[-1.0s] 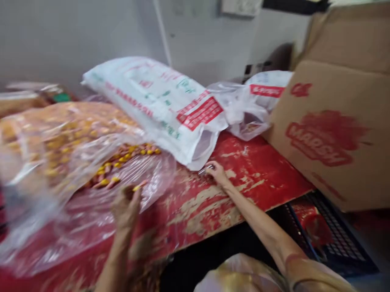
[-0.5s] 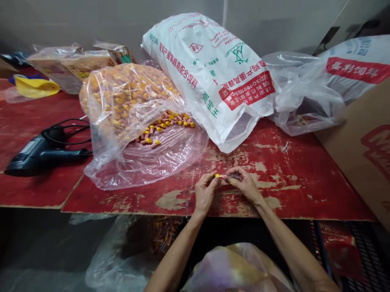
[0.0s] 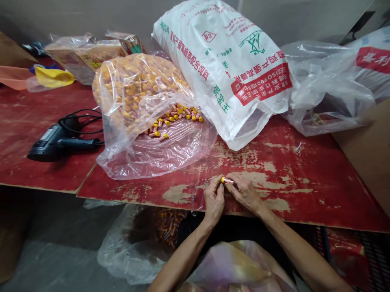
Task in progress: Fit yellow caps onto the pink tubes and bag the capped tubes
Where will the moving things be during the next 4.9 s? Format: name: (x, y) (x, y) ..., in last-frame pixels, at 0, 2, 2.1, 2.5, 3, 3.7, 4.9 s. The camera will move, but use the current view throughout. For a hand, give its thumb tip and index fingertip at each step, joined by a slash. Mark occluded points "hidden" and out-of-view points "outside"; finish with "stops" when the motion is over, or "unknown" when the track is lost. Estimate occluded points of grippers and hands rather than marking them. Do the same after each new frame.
left hand: (224, 185)/(225, 176) (156, 224)/(159, 223) (148, 218)/(152, 212) (195, 194)/(200, 196) (205, 178)/(203, 181) (190, 175)/(187, 170) (220, 174)/(218, 167)
right hand: (228, 184)/(224, 181) (249, 127)/(254, 123) (252, 129)/(257, 122) (253, 145)/(256, 141) (241, 173)/(237, 169) (324, 154)/(321, 155) (227, 180)/(224, 171)

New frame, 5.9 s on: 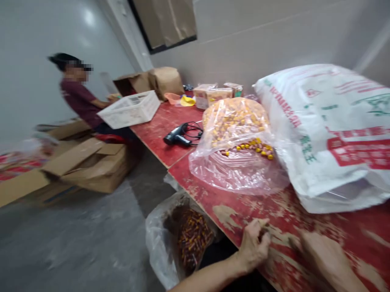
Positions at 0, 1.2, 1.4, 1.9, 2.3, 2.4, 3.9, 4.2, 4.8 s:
pink piece with yellow cap: hidden hidden hidden (235, 161) (284, 219) (284, 220) hidden hidden hidden
clear plastic tube: hidden (357, 221) (315, 242) (320, 242) (302, 232) (302, 233) (267, 234) (212, 241) hidden
left hand: (273, 239)/(275, 225) (219, 175)/(221, 176) (229, 156)/(233, 153) (240, 164)/(239, 163) (286, 221)/(278, 213) (286, 222)/(279, 215) (263, 228)/(262, 225) (214, 233)/(213, 232) (230, 166)/(232, 168)
right hand: (294, 237)/(302, 248) (344, 218)/(346, 212) (310, 240)/(310, 230) (312, 241)/(315, 235) (303, 239)/(311, 238) (301, 238)/(307, 236) (282, 240)/(276, 233) (326, 194)/(324, 192) unknown

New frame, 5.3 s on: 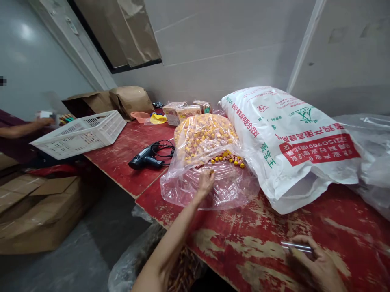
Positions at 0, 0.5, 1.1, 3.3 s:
pink piece with yellow cap: (211, 171) (261, 239) (272, 253) hidden
clear plastic tube: (296, 247) (273, 250) (284, 261) hidden
left hand: (216, 175)/(218, 177) (260, 237)/(260, 232) (272, 260)/(281, 262) (206, 163)/(209, 162)
right hand: (290, 247)/(292, 242) (266, 248)/(263, 240) (273, 258)/(271, 253) (295, 228)/(303, 222)

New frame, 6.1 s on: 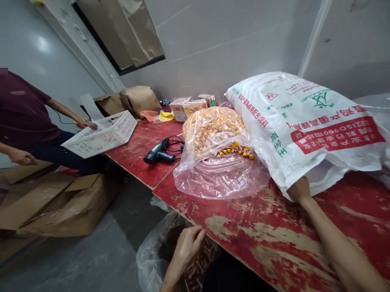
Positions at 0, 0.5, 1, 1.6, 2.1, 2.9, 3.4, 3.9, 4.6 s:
pink piece with yellow cap: hidden hidden hidden (275, 222) (281, 234) (291, 237) (227, 241) hidden hidden
clear plastic tube: hidden hidden hidden (290, 232) (290, 242) (256, 251) (237, 255) hidden hidden

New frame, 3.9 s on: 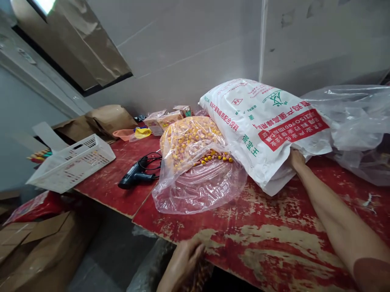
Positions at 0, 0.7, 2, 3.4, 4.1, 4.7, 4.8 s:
pink piece with yellow cap: hidden hidden (254, 224) (268, 235) hidden hidden hidden
clear plastic tube: hidden hidden (277, 229) (276, 239) (246, 232) hidden hidden
left hand: (204, 244)/(203, 255) (204, 161)/(205, 160) (254, 228)/(249, 222) (255, 231)/(258, 220) (241, 237)/(245, 230) (223, 159)/(224, 159) (224, 157)/(225, 157)
right hand: (283, 157)/(287, 150) (278, 164)/(280, 162) (280, 233)/(279, 226) (275, 237)/(268, 234) (271, 171)/(270, 170) (277, 195)/(278, 190) (277, 194)/(277, 190)

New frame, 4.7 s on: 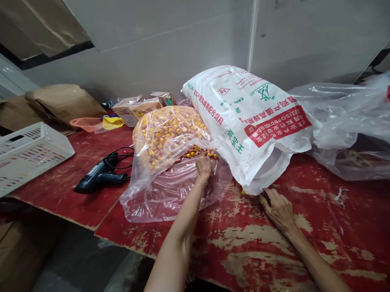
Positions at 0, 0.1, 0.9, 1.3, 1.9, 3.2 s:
pink piece with yellow cap: hidden hidden hidden (214, 175) (252, 223) (253, 223)
clear plastic tube: hidden hidden hidden (279, 190) (267, 229) (259, 225)
left hand: (207, 157)/(209, 156) (208, 154)/(209, 153) (214, 166)/(216, 162) (218, 173)/(217, 172) (250, 226)/(249, 218) (216, 196)/(219, 189)
right hand: (262, 195)/(262, 190) (262, 194)/(262, 190) (265, 198)/(263, 190) (274, 194)/(277, 184) (262, 232)/(260, 221) (257, 224)/(253, 222)

